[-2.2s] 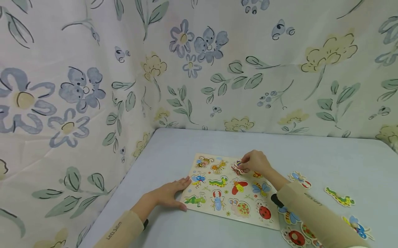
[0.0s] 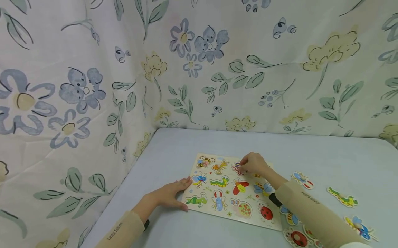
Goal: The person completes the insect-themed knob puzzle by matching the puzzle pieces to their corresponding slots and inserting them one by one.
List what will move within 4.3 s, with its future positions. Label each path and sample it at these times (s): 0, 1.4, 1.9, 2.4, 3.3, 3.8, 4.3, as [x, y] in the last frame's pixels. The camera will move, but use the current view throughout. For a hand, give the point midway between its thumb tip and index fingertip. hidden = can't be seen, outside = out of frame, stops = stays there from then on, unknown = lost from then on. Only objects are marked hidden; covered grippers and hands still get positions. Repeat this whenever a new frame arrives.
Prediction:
right hand: [240, 168] [279, 178] [295, 184] [315, 191] [348, 189] [353, 194] [326, 191]

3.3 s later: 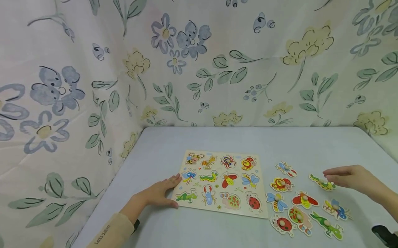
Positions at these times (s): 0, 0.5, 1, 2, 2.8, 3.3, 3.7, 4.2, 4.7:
red and yellow round bug puzzle piece: [282, 184] [282, 184] [282, 184] [279, 184] [279, 185] [280, 179] [273, 174] [261, 168] [252, 165]
right hand: [327, 175] [331, 180] [307, 178] [280, 185] [281, 187] [281, 180] [274, 175] [262, 169] [256, 166]

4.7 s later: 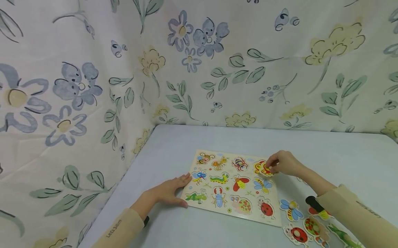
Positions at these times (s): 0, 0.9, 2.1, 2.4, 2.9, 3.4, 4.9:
right hand: [269, 171] [262, 169] [261, 169] [261, 170] [265, 167] [289, 176] [339, 203]

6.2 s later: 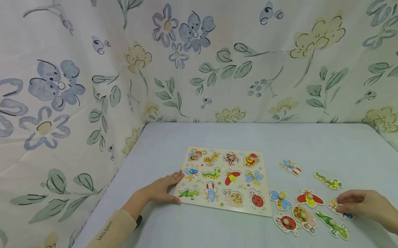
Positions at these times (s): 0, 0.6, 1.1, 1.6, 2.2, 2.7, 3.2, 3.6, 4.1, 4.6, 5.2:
blue mosquito puzzle piece: hidden hidden [324, 190] [274, 178] [238, 173] [221, 172] [210, 173] [199, 174] [189, 174] stops

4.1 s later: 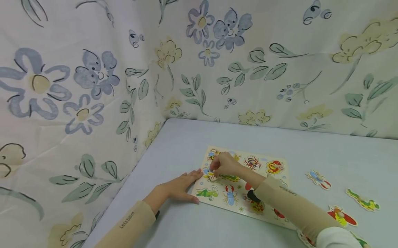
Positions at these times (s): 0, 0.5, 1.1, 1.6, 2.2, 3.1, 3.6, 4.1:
right hand: [212, 174] [208, 174] [207, 175] [211, 175] [232, 174] [271, 181] [282, 184] [301, 187]

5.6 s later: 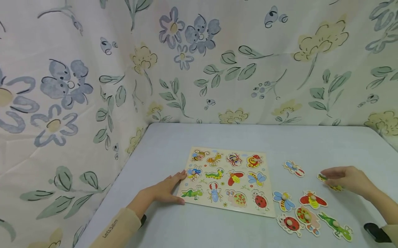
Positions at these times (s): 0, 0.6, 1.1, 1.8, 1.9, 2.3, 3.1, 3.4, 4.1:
green caterpillar puzzle piece: [331, 184] [330, 184] [329, 182] [313, 177] [307, 176] [295, 174] [278, 172] [270, 169] [245, 173]
right hand: [325, 177] [326, 180] [326, 182] [311, 176] [306, 177] [292, 175] [274, 171] [266, 169] [243, 173]

